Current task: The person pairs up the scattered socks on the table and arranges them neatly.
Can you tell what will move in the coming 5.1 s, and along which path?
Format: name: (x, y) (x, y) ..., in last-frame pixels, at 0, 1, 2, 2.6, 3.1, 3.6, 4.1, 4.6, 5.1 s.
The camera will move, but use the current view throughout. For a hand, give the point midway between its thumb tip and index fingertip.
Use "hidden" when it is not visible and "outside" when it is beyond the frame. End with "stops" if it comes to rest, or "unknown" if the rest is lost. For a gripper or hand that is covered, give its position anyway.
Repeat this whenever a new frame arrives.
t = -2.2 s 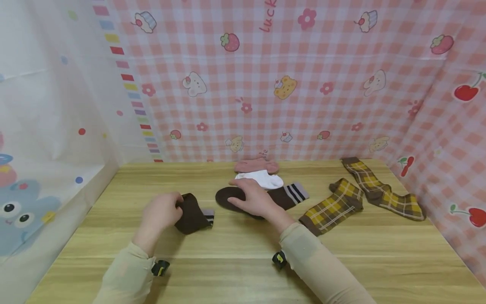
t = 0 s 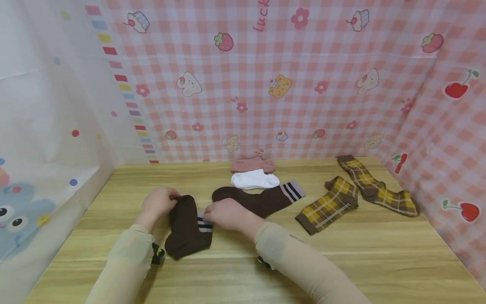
dark brown sock with striped cuff: (185, 234) (176, 226) (194, 201) (212, 188) (234, 180) (253, 188) (256, 199) (256, 202) (257, 203)
left hand: (181, 197) (162, 183) (159, 174) (173, 167) (188, 168) (209, 175) (216, 185) (217, 188) (219, 190)
right hand: (211, 217) (214, 217) (229, 181) (252, 163) (276, 155) (290, 157) (291, 167) (289, 170) (290, 174)

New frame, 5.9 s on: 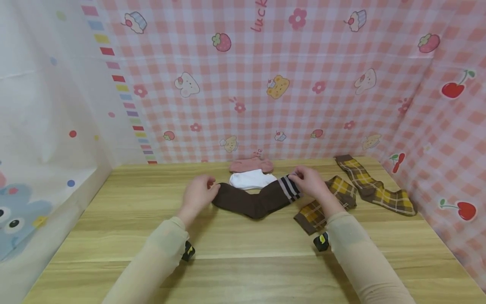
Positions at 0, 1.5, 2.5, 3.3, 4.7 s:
left hand: (218, 183) (252, 221) (253, 222) (250, 199) (268, 194)
right hand: (289, 176) (288, 183) (289, 176) (303, 173) (350, 183)

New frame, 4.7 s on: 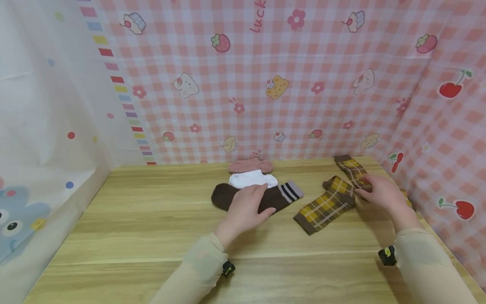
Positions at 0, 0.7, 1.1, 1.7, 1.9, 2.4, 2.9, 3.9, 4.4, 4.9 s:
yellow and brown plaid sock: (365, 183) (367, 187) (366, 188) (381, 170) (381, 162) (352, 160) (335, 191) (336, 207) (334, 209) (329, 209)
left hand: (268, 194) (280, 202) (288, 206) (296, 205) (300, 204) (292, 194) (287, 196) (308, 217) (309, 219) (310, 226)
right hand: (350, 183) (355, 192) (361, 193) (378, 170) (378, 160) (348, 162) (337, 194) (317, 179) (304, 179) (300, 186)

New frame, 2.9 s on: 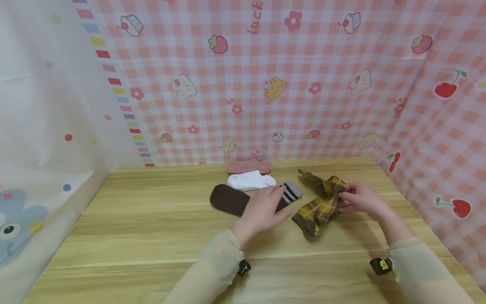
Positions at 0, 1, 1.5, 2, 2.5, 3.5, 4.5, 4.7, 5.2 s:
yellow and brown plaid sock: (333, 191) (333, 206) (332, 209) (327, 209) (325, 210) (336, 194) (304, 193) (295, 200) (276, 212)
left hand: (286, 197) (306, 217) (308, 219) (308, 226) (308, 229) (296, 211) (255, 174) (247, 174) (232, 181)
right hand: (335, 194) (315, 179) (302, 179) (299, 186) (304, 189) (340, 163) (337, 161) (331, 170) (315, 189)

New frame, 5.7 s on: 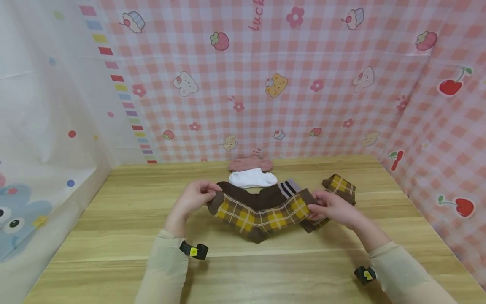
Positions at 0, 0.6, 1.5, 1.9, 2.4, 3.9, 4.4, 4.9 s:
yellow and brown plaid sock: (260, 224) (262, 235) stops
left hand: (218, 191) (219, 207) (218, 211) (215, 209) (217, 205) (249, 206) (259, 206) (264, 206)
right hand: (304, 204) (305, 215) (306, 218) (305, 218) (310, 211) (320, 230) (330, 223) (341, 214)

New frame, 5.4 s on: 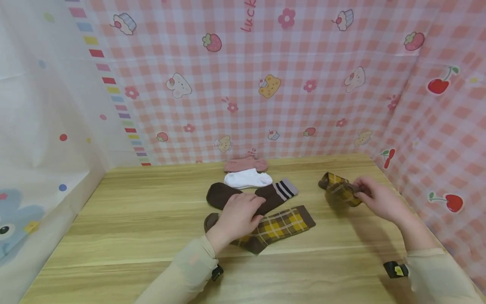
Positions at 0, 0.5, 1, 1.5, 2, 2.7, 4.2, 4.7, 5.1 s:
yellow and brown plaid sock: (340, 193) (327, 172) (300, 210) (319, 219) (318, 221) (320, 222) (321, 221) (321, 220) (315, 204)
left hand: (262, 206) (257, 201) (251, 197) (256, 198) (260, 198) (267, 198) (270, 207) (272, 205) (265, 199)
right hand: (348, 190) (340, 152) (323, 167) (336, 186) (346, 193) (355, 186) (354, 193) unknown

